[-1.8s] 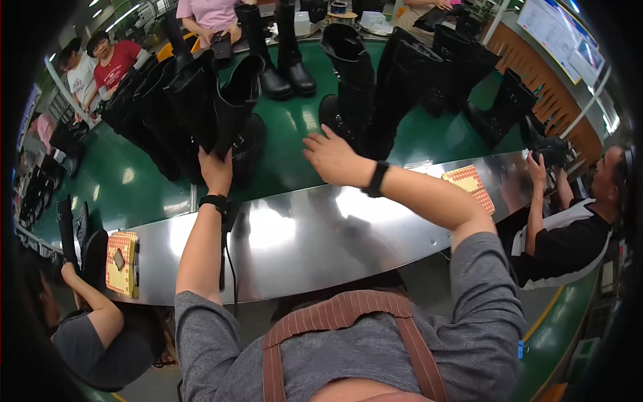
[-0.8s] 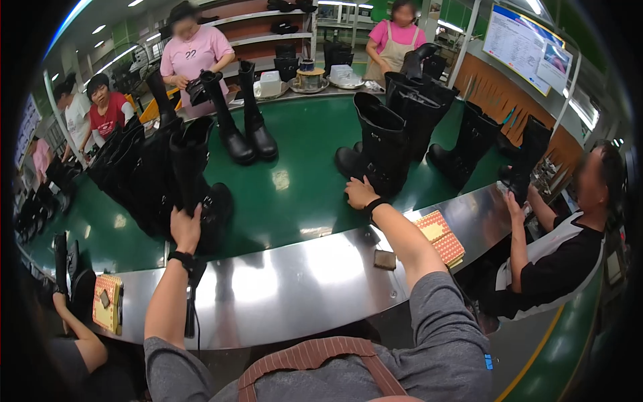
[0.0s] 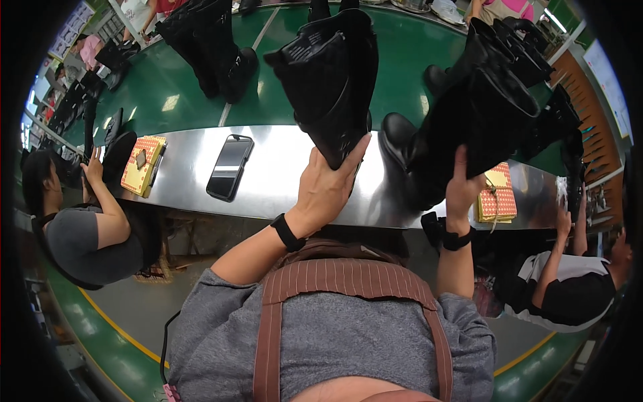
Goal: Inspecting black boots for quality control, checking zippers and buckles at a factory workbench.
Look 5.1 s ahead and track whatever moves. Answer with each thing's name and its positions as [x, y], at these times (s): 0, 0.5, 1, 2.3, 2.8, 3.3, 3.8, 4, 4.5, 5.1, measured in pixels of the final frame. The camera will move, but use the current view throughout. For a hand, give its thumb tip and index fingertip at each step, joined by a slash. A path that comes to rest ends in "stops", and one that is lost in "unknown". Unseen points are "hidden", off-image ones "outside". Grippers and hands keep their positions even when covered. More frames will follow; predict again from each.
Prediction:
black quilted tall boot (first pair, left foot): [330, 90] [356, 107] [348, 167] [297, 125] [307, 115] [310, 103] [318, 98] [316, 102] [318, 104] [310, 103]
black quilted tall boot (first pair, right foot): [462, 136] [492, 141] stops
left hand: [351, 167]/[364, 141] [357, 95]/outside [284, 277]/[316, 275] [334, 198]/[322, 177] [325, 190]/[317, 171] [325, 187]/[307, 156] [322, 79]/[315, 39] [316, 73]/[319, 56] [322, 73]/[325, 56] [316, 63]/[317, 51]
right hand: [460, 146]/[461, 141] [432, 220]/[454, 201] [358, 143]/[368, 117] [346, 175]/[346, 182] [340, 174]/[341, 192] [371, 86]/[360, 119] [351, 69]/[359, 34] [340, 69]/[345, 35] [368, 70]/[358, 49] [351, 61]/[352, 43]

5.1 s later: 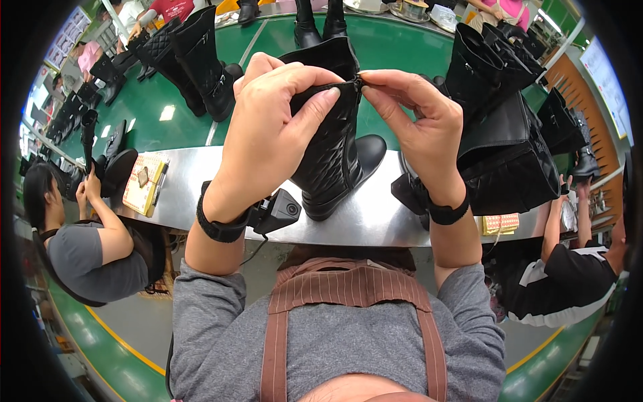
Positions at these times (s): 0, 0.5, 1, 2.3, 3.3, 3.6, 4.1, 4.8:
black quilted tall boot (first pair, left foot): [330, 141] [323, 140] [323, 138] [294, 136] [311, 135] stops
black quilted tall boot (first pair, right foot): [502, 166] [502, 166] [502, 166] [502, 166] [502, 166] [507, 177] [491, 172] [482, 168]
left hand: [334, 97]/[334, 83] [328, 95]/[328, 79] [325, 91]/[327, 79] [266, 100]/[269, 77] [411, 165]/[437, 145] [468, 167]/[473, 124] [443, 175]/[440, 137] [424, 198]/[415, 208]
right hand: [368, 93]/[369, 75] [353, 96]/[361, 74] [358, 94]/[372, 85] [394, 151]/[389, 122] [529, 227]/[561, 215] [507, 214]/[540, 211] [519, 185]/[575, 183] [425, 220]/[432, 209]

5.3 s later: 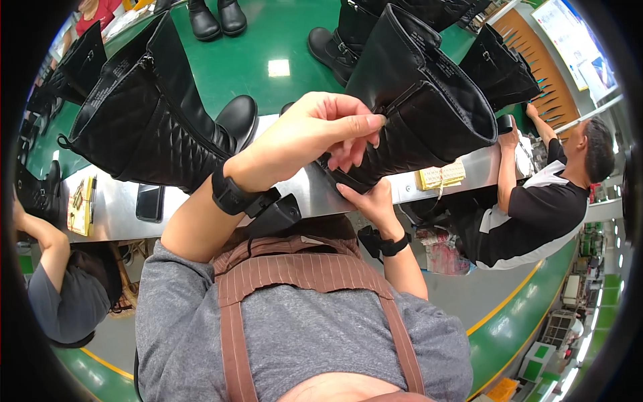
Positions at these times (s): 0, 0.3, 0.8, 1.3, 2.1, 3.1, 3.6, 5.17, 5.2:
black quilted tall boot (first pair, left foot): [156, 119] [156, 119] [156, 119] [156, 119] [156, 119] [156, 119] [156, 119] [186, 129] [186, 130]
black quilted tall boot (first pair, right foot): [412, 113] [422, 123] [418, 113] [421, 106] [398, 116] [412, 108] [401, 117] [362, 119] [362, 117]
left hand: [380, 123]/[371, 129] [412, 126]/[434, 57] [381, 122]/[367, 113] [404, 110]/[394, 136] [431, 295]/[446, 285] [350, 130]/[363, 111] [312, 159]/[305, 173] [224, 150]/[243, 137] [224, 150]/[244, 136]
right hand: [342, 188]/[348, 168] [342, 189]/[348, 171] [343, 186]/[350, 169] [345, 186]/[352, 167] [341, 182]/[350, 167] [337, 185]/[344, 171] [337, 184]/[343, 173] [334, 156]/[308, 146] [335, 155]/[308, 144]

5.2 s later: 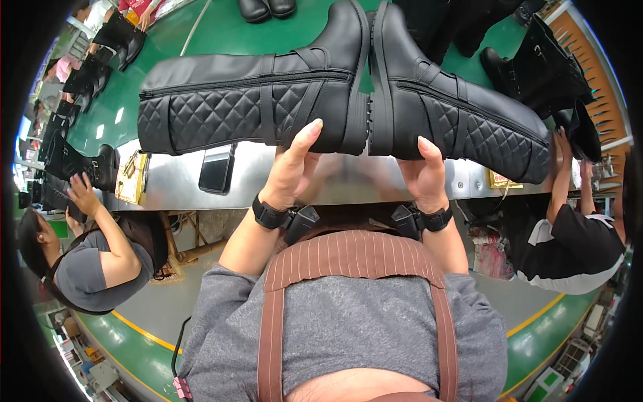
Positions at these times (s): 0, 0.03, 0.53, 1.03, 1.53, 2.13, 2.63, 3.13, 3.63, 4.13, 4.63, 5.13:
black quilted tall boot (first pair, left foot): [263, 100] [264, 101] [245, 100] [382, 164] [334, 60] [282, 63] [282, 46] [354, 38] [440, 133] [363, 9] outside [331, 64]
black quilted tall boot (first pair, right foot): [447, 109] [448, 107] [459, 103] [490, 103] [398, 77] [372, 54] [373, 38] [416, 84] [466, 204] [361, 104] [364, 98] [285, 55]
left hand: [313, 124]/[331, 113] [313, 125]/[332, 113] [329, 132]/[333, 110] [290, 95]/[316, 87] [280, 108]/[311, 96] [258, 118]/[285, 104] [260, 130]/[282, 112] [272, 122]/[304, 107] [313, 126]/[334, 127] [339, 141]/[302, 80] [341, 139]/[301, 78] [216, 124]/[216, 105]
right hand: [422, 142]/[395, 129] [423, 142]/[396, 128] [405, 142]/[392, 127] [390, 131]/[376, 119] [406, 106]/[376, 98] [405, 112]/[381, 103] [401, 123]/[377, 112] [374, 147]/[394, 102] [421, 173]/[417, 126] [371, 158]/[373, 93] [434, 118]/[422, 67] outside

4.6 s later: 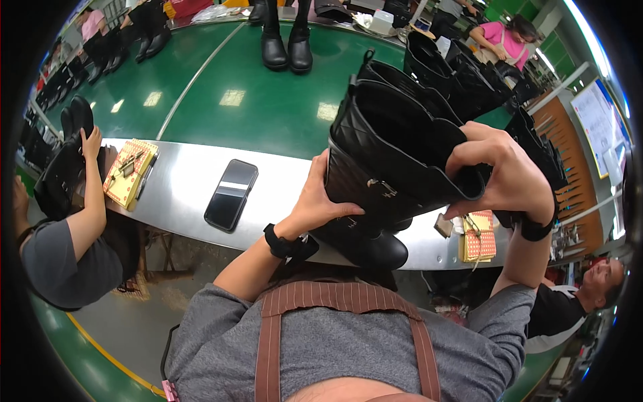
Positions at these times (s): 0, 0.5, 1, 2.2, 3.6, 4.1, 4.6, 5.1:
black quilted tall boot (first pair, left foot): [407, 92] [374, 149] [356, 36] [367, 34] [367, 34] [367, 34] [367, 34] hidden
black quilted tall boot (first pair, right foot): [387, 181] [340, 128] [335, 37] [337, 33] [337, 33] [337, 33] [337, 33] hidden
black quilted tall boot (second pair, left foot): [427, 62] [427, 62] [427, 62] [427, 62] [416, 109] [424, 168] [353, 176] [337, 156]
black quilted tall boot (second pair, right foot): [467, 82] [467, 82] [467, 82] [467, 82] [465, 88] [488, 170] [459, 209] [474, 195]
left hand: [359, 211]/[334, 148] [250, 166]/[252, 147] [273, 167]/[285, 169] [281, 165]/[285, 168] [416, 119]/[408, 108] [414, 228]/[414, 207] [364, 212]/[317, 188] [346, 209]/[343, 199]
right hand: [453, 212]/[454, 177] [381, 51]/[394, 51] [355, 3]/outside [420, 188]/[424, 180] [410, 239]/[424, 226] [379, 226]/[410, 193] [409, 220]/[415, 209] [429, 224]/[436, 220]

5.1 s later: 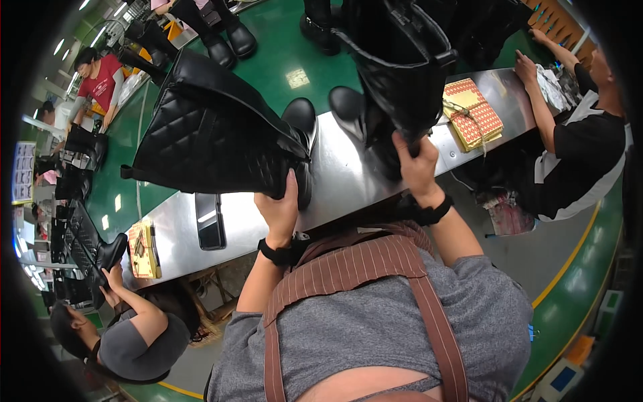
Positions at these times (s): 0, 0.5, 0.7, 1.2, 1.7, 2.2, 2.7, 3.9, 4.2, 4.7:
black quilted tall boot (second pair, left foot): [236, 141] [217, 144] [228, 136] [248, 171] [249, 146] [231, 144] [231, 154] [210, 152] [209, 146] [209, 146]
black quilted tall boot (second pair, right foot): [392, 80] [447, 83] [447, 83] [447, 83] [447, 83] [447, 83] [447, 83] [447, 83] [447, 83] [449, 94]
left hand: [295, 172]/[287, 165] [179, 192]/[119, 190] [192, 128]/[173, 127] [234, 299]/[247, 267] [256, 285]/[260, 237] [196, 140]/[167, 140] [315, 202]/[284, 178] [289, 193]/[251, 185] [319, 204]/[295, 195] [379, 55]/[375, 54]
right hand: [395, 136]/[402, 127] [432, 157]/[463, 144] [372, 169]/[372, 141] [290, 114]/[289, 102] [226, 103]/[269, 4] [284, 48]/[268, 41] [319, 166]/[323, 167] [444, 156]/[485, 132] [505, 122]/[570, 79] [530, 155]/[528, 144]

